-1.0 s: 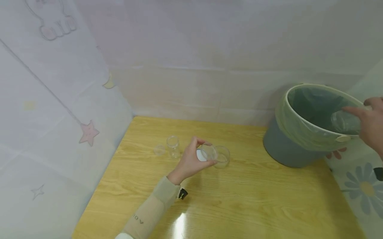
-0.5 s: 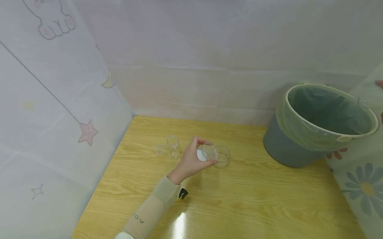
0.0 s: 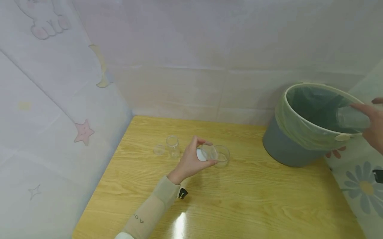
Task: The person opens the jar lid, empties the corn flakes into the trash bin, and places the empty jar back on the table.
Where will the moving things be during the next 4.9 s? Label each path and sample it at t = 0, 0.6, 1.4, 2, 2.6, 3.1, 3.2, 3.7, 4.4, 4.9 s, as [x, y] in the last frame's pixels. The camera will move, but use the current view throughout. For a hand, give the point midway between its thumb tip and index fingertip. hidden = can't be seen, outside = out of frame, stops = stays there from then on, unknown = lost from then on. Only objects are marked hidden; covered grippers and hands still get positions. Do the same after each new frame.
tall clear plastic jar: [354, 118] [357, 108] [360, 111] [335, 122] [299, 134] [277, 145] [274, 146] [266, 150] [260, 155] [258, 157]
translucent round jar lid: [209, 153] [210, 152] [215, 153] [221, 151] [230, 148] [238, 149] [238, 150] [242, 156] hidden hidden
left hand: [217, 153] [216, 154] [222, 152] [230, 152] [238, 148] [245, 150] [245, 151] [248, 157] [244, 163] [242, 165]
right hand: [371, 114] [377, 104] [367, 105] [336, 117] [303, 134] [282, 147] [279, 149] [270, 152] [266, 157] [264, 159]

